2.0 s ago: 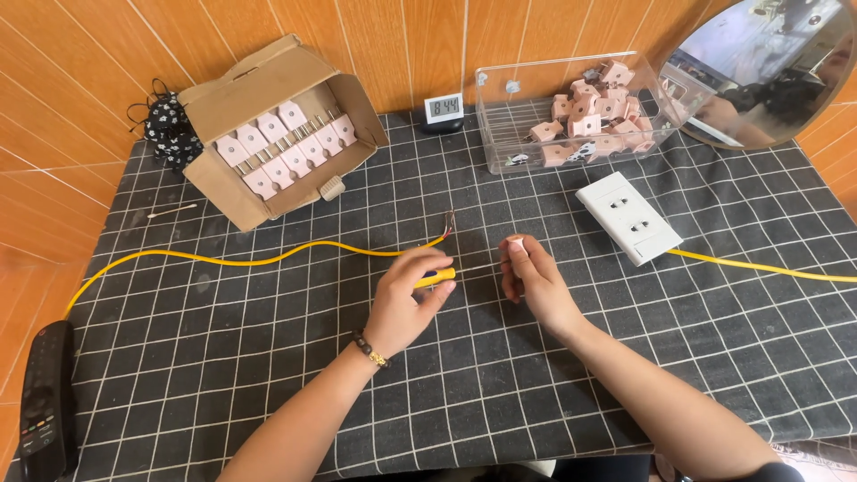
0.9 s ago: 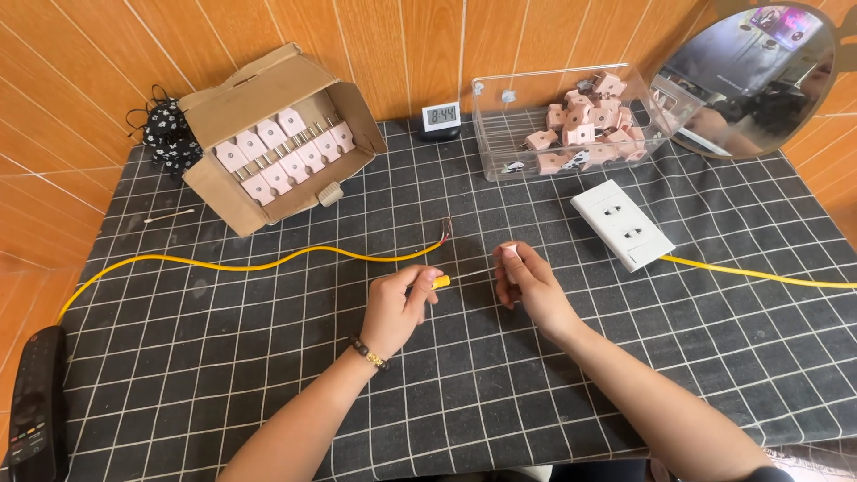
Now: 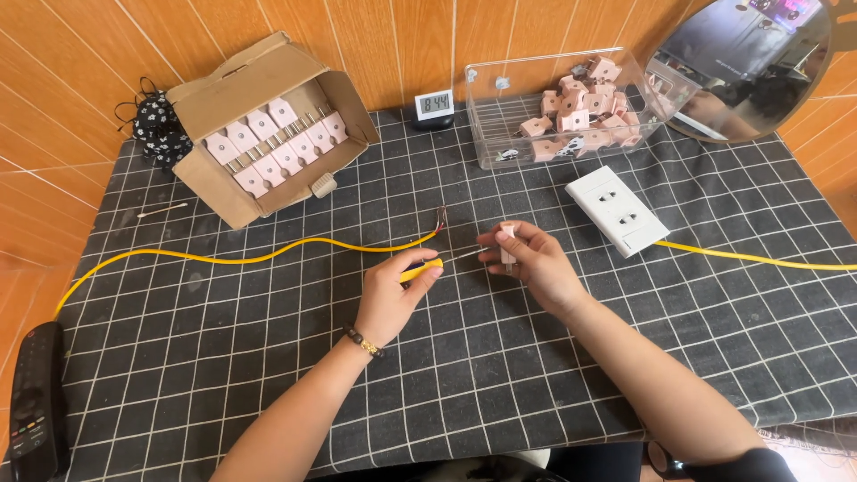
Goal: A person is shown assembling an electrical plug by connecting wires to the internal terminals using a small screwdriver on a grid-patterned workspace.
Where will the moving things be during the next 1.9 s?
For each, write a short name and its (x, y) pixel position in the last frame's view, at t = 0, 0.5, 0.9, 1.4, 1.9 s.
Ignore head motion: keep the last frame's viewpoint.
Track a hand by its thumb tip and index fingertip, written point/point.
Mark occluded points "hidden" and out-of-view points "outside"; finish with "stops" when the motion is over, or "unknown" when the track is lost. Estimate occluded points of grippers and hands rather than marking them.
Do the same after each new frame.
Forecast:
left hand: (437, 265)/(435, 250) (441, 273)/(444, 256) (436, 270)/(441, 252) (439, 275)/(453, 258) (439, 275)/(448, 255)
right hand: (499, 231)/(491, 231) (503, 224)/(493, 219) (504, 223)/(495, 215) (511, 219)/(500, 214) (494, 236)/(488, 225)

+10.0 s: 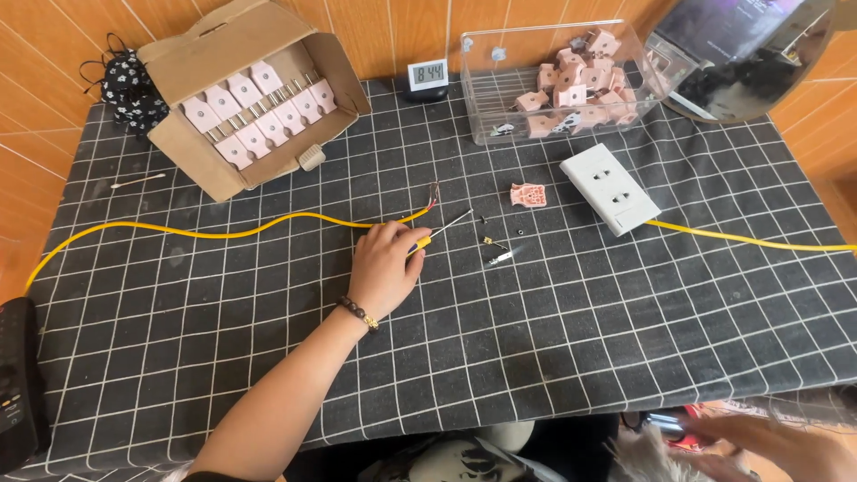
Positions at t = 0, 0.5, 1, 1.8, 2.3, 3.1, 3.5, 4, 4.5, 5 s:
metal plug pin: (501, 257) (502, 260) (494, 257) (505, 237) (510, 234) (503, 229) (510, 216) stops
left hand: (419, 251)/(428, 232) (419, 253)/(426, 233) (415, 236)/(420, 214) (418, 239)/(423, 217) (417, 239)/(423, 216) (419, 241)/(424, 217) (431, 245)/(435, 222) (430, 251)/(441, 234) (428, 250)/(447, 245) (439, 256)/(441, 224)
right hand: (662, 422)/(646, 403) (499, 271)/(500, 259) (493, 260)/(492, 252) (506, 225)/(497, 221) (514, 232)/(508, 224) (504, 231)/(498, 220) (516, 211)/(508, 199) (521, 215)/(517, 207) (515, 223)/(509, 216) (509, 220)/(509, 216)

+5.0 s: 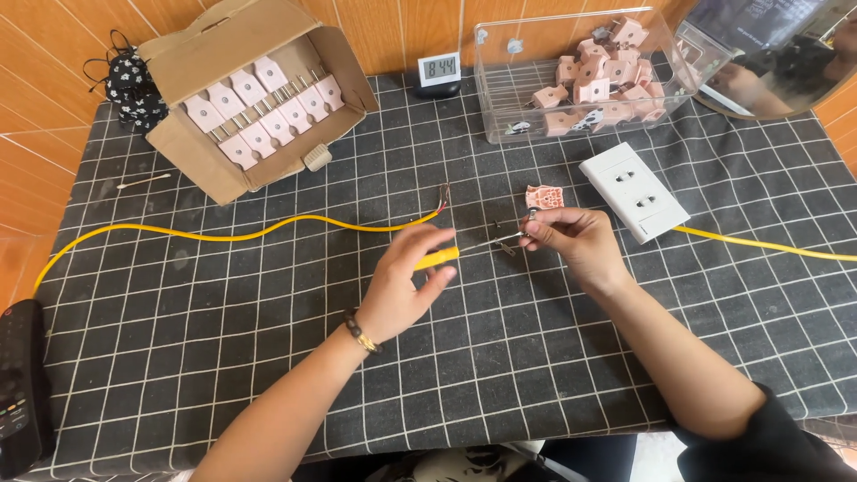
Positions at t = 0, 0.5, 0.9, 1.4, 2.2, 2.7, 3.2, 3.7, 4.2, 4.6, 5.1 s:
yellow-handled screwdriver: (445, 254) (439, 248) (444, 251) (437, 256) (431, 248) (433, 249) (432, 248) (426, 240) (440, 249) stops
metal plug pin: (505, 248) (505, 248) (505, 248) (505, 248) (505, 248) (505, 248) (506, 236) (508, 236) (519, 229) stops
left hand: (450, 263)/(453, 229) (438, 250)/(446, 232) (440, 249)/(447, 240) (427, 244)/(435, 245) (420, 236)/(428, 238) (422, 239)/(431, 240) (421, 238)/(431, 240) (423, 240)/(427, 231) (439, 256)/(447, 238) (440, 253)/(453, 246) (436, 255)/(452, 256)
right hand: (526, 225)/(525, 221) (518, 231)/(519, 224) (517, 231)/(518, 225) (514, 235)/(514, 229) (518, 233)/(513, 228) (506, 251)/(507, 244) (513, 247)/(511, 237) (508, 244)/(508, 236) (525, 220)/(517, 215) stops

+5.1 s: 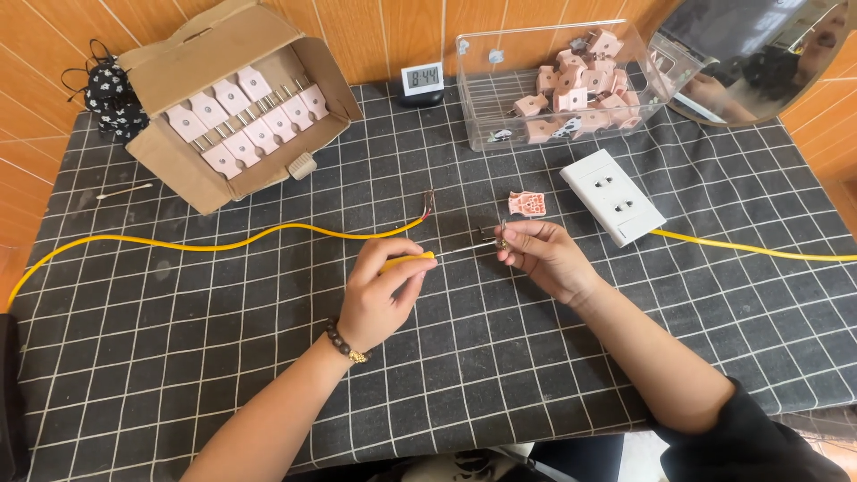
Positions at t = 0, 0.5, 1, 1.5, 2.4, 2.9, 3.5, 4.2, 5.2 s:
yellow-handled screwdriver: (424, 256) (437, 256) (419, 267) (424, 269) (413, 259) (406, 260) (411, 258) (433, 294) (436, 277)
yellow cable with stripped ends: (221, 248) (221, 248) (221, 248) (221, 248) (221, 248) (221, 248) (221, 248) (221, 248) (216, 278)
left hand: (419, 263)/(435, 263) (424, 264)/(438, 257) (407, 250)/(422, 252) (416, 256)/(427, 253) (421, 266)/(429, 257) (417, 267)/(432, 258) (414, 254)/(424, 247) (429, 280)/(431, 270) (397, 261)/(415, 240)
right hand: (507, 232)/(496, 227) (502, 234)/(499, 229) (500, 235)/(497, 231) (496, 235)/(494, 232) (508, 232)/(499, 225) (505, 233)/(499, 225) (503, 235)/(501, 229) (512, 222)/(511, 217) (493, 233)/(492, 227)

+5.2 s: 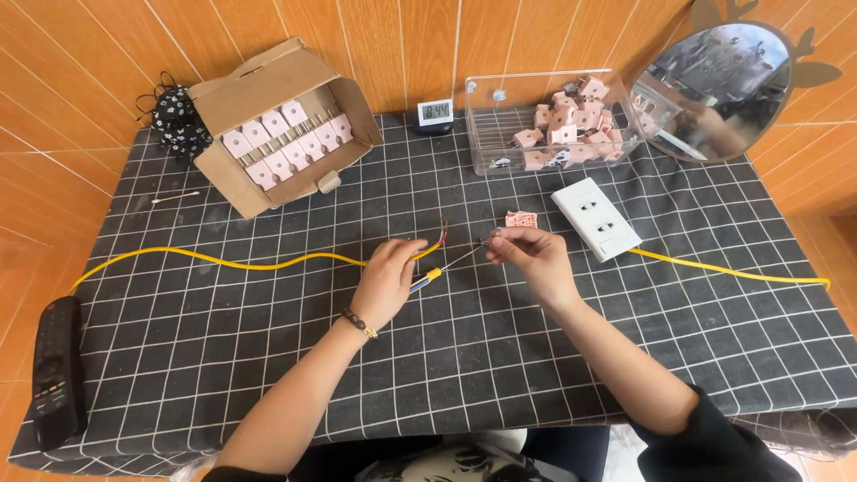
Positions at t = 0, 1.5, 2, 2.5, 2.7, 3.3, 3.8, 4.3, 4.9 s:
yellow-handled screwdriver: (434, 273) (434, 273) (434, 273) (435, 262) (434, 264) (404, 230) (407, 236) (414, 236) (416, 244)
yellow cable with stripped ends: (260, 266) (280, 259) (281, 257) (286, 259) (286, 258) (285, 268) stops
left hand: (409, 262)/(425, 244) (430, 278)/(455, 266) (427, 278)/(450, 266) (433, 287)/(423, 274) (429, 282)/(420, 272) (404, 244)/(411, 232) (411, 250)/(416, 246) (407, 246)/(414, 242) (404, 253)/(413, 237)
right hand: (492, 239)/(491, 235) (484, 243)/(478, 237) (480, 243)/(475, 238) (502, 222)/(496, 215) (502, 220)/(497, 214) (494, 229)/(489, 221) (487, 237)/(483, 230) (478, 245)/(477, 235) (479, 243)/(477, 234)

